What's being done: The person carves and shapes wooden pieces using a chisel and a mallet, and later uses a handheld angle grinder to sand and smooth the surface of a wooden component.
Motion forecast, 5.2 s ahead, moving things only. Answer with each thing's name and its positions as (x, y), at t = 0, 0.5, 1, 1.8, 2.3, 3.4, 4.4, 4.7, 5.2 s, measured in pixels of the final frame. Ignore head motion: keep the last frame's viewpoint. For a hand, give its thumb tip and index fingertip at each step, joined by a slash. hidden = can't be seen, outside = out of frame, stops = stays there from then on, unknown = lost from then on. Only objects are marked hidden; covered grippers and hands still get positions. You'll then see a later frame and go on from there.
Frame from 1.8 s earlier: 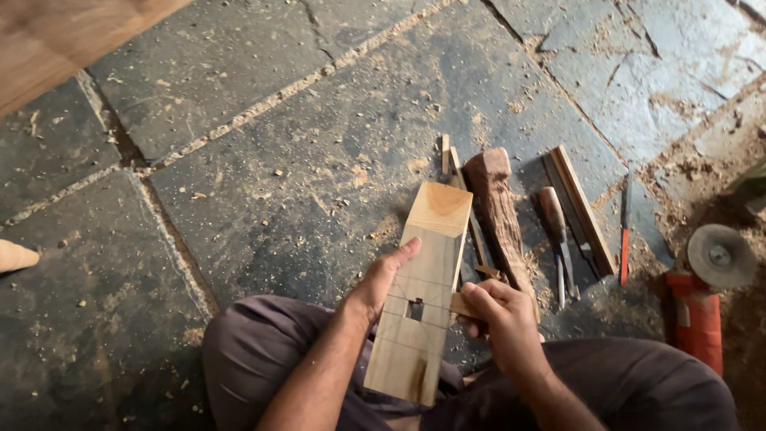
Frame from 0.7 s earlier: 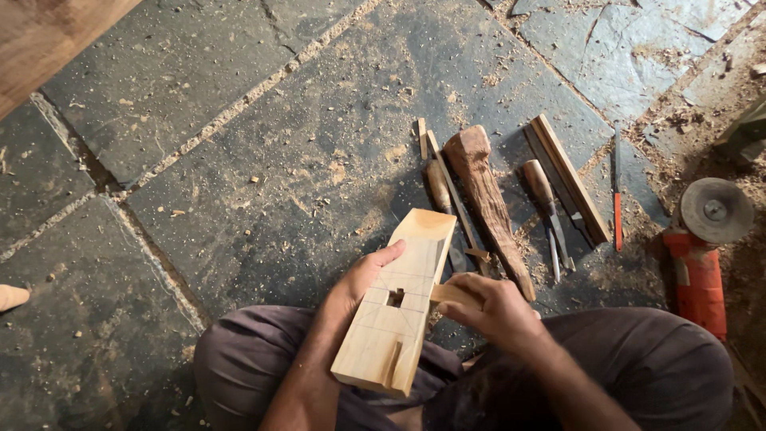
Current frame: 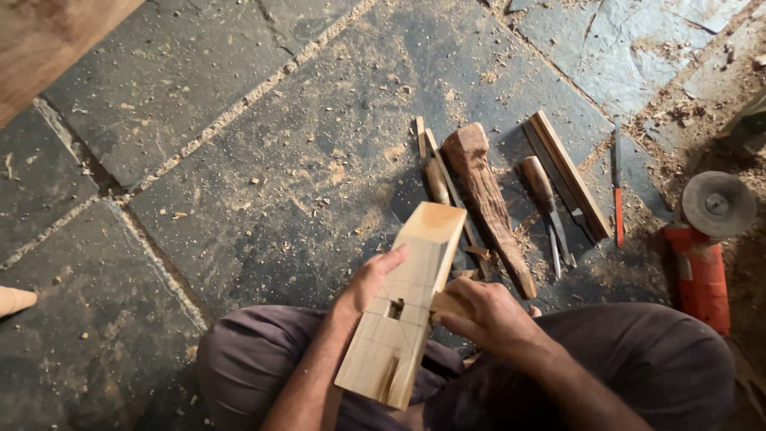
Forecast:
tapered wooden block with square holes: (401, 304) (398, 280) (415, 279) (415, 289) (438, 280) (432, 314) (427, 320) (424, 322) (424, 259)
small flat wooden tenon piece: (449, 305) (455, 294) (472, 288) (462, 299) (476, 263) hidden hidden hidden (474, 267)
left hand: (402, 249)/(424, 260) (385, 229)/(399, 217) (395, 230)/(415, 223) (395, 238)/(412, 228) (424, 265)/(417, 248) (431, 262)/(396, 234) (438, 299)/(400, 237) (438, 301)/(398, 242) (400, 263)/(409, 253)
right hand: (441, 320)/(448, 297) (628, 231)/(547, 219) (530, 221)/(503, 206) (472, 239)/(474, 202) (482, 264)/(472, 247) (417, 326)/(409, 339) (418, 313)/(406, 320) (420, 307)/(401, 310) (486, 264)/(482, 249)

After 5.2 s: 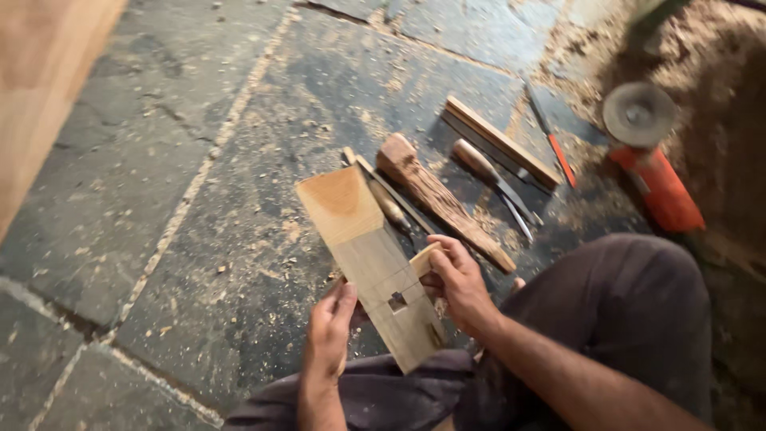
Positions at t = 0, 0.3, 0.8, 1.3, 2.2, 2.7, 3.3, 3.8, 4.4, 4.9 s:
tapered wooden block with square holes: (376, 273) (373, 260) (350, 251) (349, 261) (342, 255) (311, 240) (281, 231) (281, 232) (276, 236) (286, 228)
small flat wooden tenon piece: (425, 260) (415, 256) (397, 286) (392, 297) (369, 269) (352, 233) (321, 212) (321, 213) (313, 216) (323, 211)
rough wooden mallet: (440, 201) (440, 201) (440, 201) (440, 201) (440, 201) (415, 175) (379, 259) (416, 225) (382, 261) (415, 237)
left hand: (351, 287)/(362, 272) (345, 280)/(350, 269) (329, 280)/(334, 273) (325, 278)/(341, 278) (325, 272)/(343, 264) (298, 264)/(306, 259) (275, 259)/(282, 251) (274, 261)/(283, 255) (272, 266)/(279, 258) (279, 259)/(286, 252)
right hand: (433, 253)/(426, 240) (424, 256)/(423, 239) (399, 305)/(403, 277) (392, 323)/(392, 282) (413, 249)/(400, 238) (422, 200)/(442, 190) (407, 304)/(418, 231) (427, 283)/(437, 238) (400, 304)/(414, 246) (415, 294)/(426, 246)

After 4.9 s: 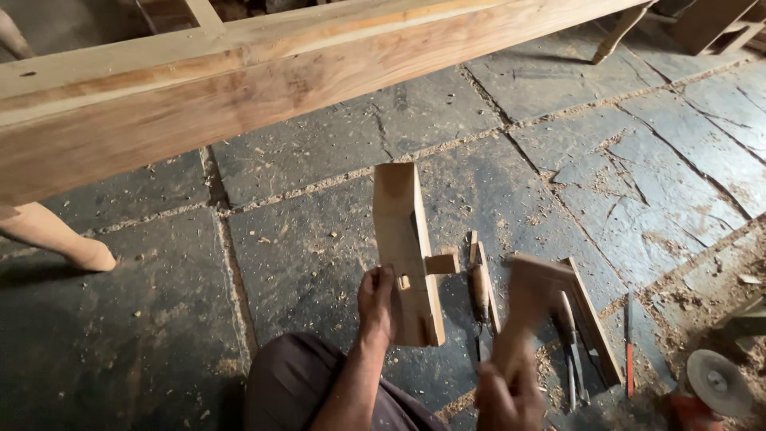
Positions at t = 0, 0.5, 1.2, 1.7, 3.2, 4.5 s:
tapered wooden block with square holes: (407, 255) (399, 260) (436, 286) (467, 316) (524, 353) (442, 385)
small flat wooden tenon piece: (442, 263) (433, 265) (469, 325) (483, 354) hidden hidden
rough wooden mallet: (522, 323) (490, 322) (474, 384) stops
left hand: (388, 271)/(390, 271) (383, 275)/(385, 275) (409, 295)/(416, 298) (444, 313)/(455, 320) (521, 388)/(507, 339) outside/(437, 378)
right hand: (490, 367)/(510, 341) (470, 358)/(499, 330) (487, 379)/(499, 345) (481, 381)/(500, 352) (500, 371)/(483, 368) (430, 420)/(411, 420)

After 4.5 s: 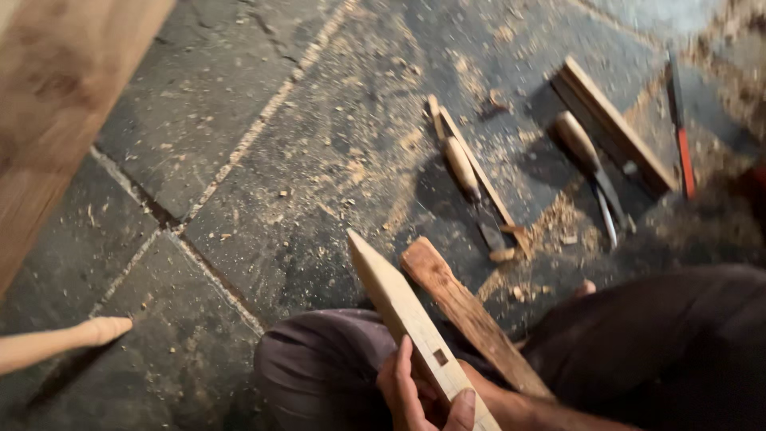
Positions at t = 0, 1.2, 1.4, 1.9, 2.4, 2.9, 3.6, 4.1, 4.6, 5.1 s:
tapered wooden block with square holes: (421, 335) (477, 322) (484, 324) (509, 309) (490, 254) (439, 251) (382, 318) (349, 389) (310, 316) (354, 290)
small flat wooden tenon piece: hidden (469, 304) (464, 312) (463, 332) (448, 331) (453, 278) (428, 264) (398, 278) (307, 250) (311, 247)
rough wooden mallet: (469, 314) (469, 314) (469, 314) (469, 314) (469, 314) (469, 314) (469, 314) (469, 314) (469, 314) (455, 364)
left hand: (463, 394)/(404, 341) (374, 372)/(358, 348) (363, 364)/(357, 338) (345, 328)/(355, 312) (357, 304)/(367, 293) (378, 304)/(367, 285) (368, 291)/(357, 280) (314, 313)/(302, 275) (328, 293)/(298, 271) (335, 271)/(308, 254)
right hand: (424, 370)/(409, 374) (451, 303)/(431, 304) (445, 309)/(425, 309) (429, 355)/(414, 319) (421, 375)/(417, 331) (452, 291)/(429, 281) (407, 326)/(395, 290) (423, 319)/(405, 295) (423, 294)/(427, 284) (430, 351)/(420, 283)

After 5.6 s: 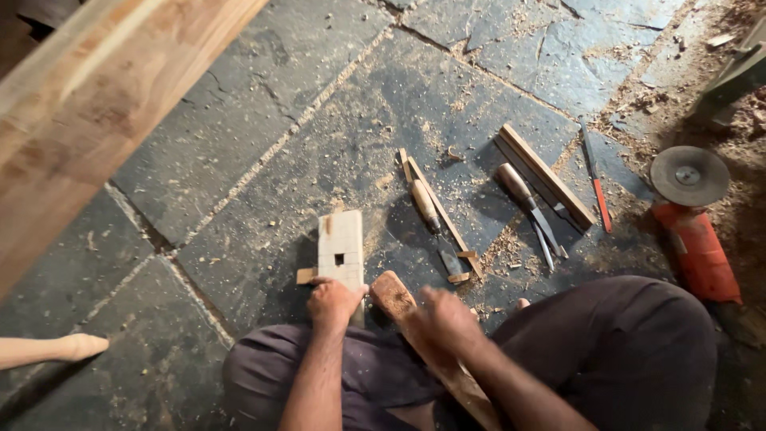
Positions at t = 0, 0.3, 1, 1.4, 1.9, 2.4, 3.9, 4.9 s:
rough wooden mallet: (431, 345) (431, 345) (431, 345) (431, 345) (443, 298) (490, 270) (548, 282) (554, 268)
long thin wooden stick: (445, 217) (445, 211) (478, 182) (350, 241) (326, 203) (355, 197) (425, 250) (422, 239)
left hand: (367, 288)/(311, 276) (344, 280)/(321, 283) (412, 279)/(408, 272) (393, 251)/(397, 239) (351, 222)/(350, 212) (365, 224)/(363, 206) (442, 257)/(428, 257) (430, 246)/(420, 249)
right hand: (415, 315)/(424, 297) (463, 246)/(471, 235) (490, 219)/(493, 219) (432, 248)/(424, 244) (461, 341)/(477, 279) (488, 267)/(506, 251) (572, 259)/(551, 270) (579, 238)/(558, 250)

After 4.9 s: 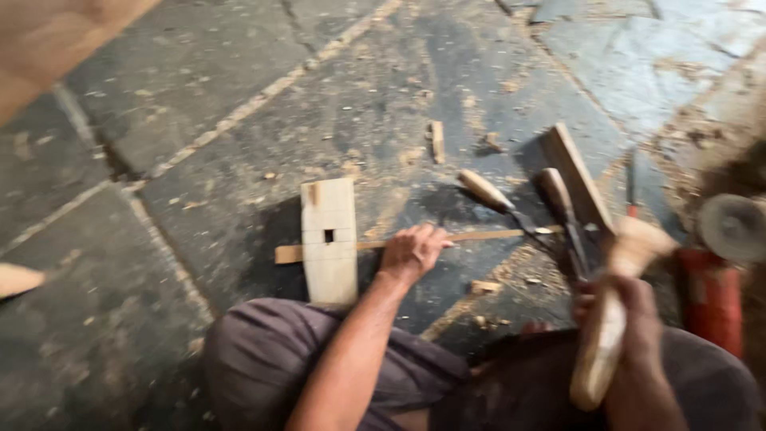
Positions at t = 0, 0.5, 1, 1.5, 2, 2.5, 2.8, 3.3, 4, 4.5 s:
tapered wooden block with square holes: (329, 244) (329, 244) (329, 244) (329, 244) (329, 244) (329, 244) (329, 244) (329, 244) (341, 217) (361, 231)
small flat wooden tenon piece: (288, 254) (288, 254) (288, 254) (288, 254) (288, 254) (288, 254) (288, 254) (287, 252) (313, 234) (334, 219)
rough wooden mallet: (610, 311) (599, 311) (605, 304) (589, 308) (542, 305) (488, 307) (441, 335) stops
long thin wooden stick: (452, 237) (436, 237) (437, 235) (420, 231) (417, 229) (422, 234) (452, 181) (379, 214) (374, 230) (374, 230)
left hand: (449, 242)/(437, 242) (445, 238)/(432, 237) (441, 240)/(432, 236) (434, 234)/(421, 233) (426, 228)/(413, 228) (431, 225)/(434, 222) (466, 203)/(468, 202) (264, 267)/(263, 246) (311, 251)/(300, 238) (326, 239)/(308, 225)
right hand: (621, 276)/(589, 281) (600, 270)/(569, 278) (618, 271)/(591, 281) (593, 271)/(556, 287) (549, 271)/(524, 282) (483, 307)/(506, 273) (467, 285)/(499, 229) (382, 259)/(386, 243) (326, 270)/(357, 221) (350, 263)/(374, 226)

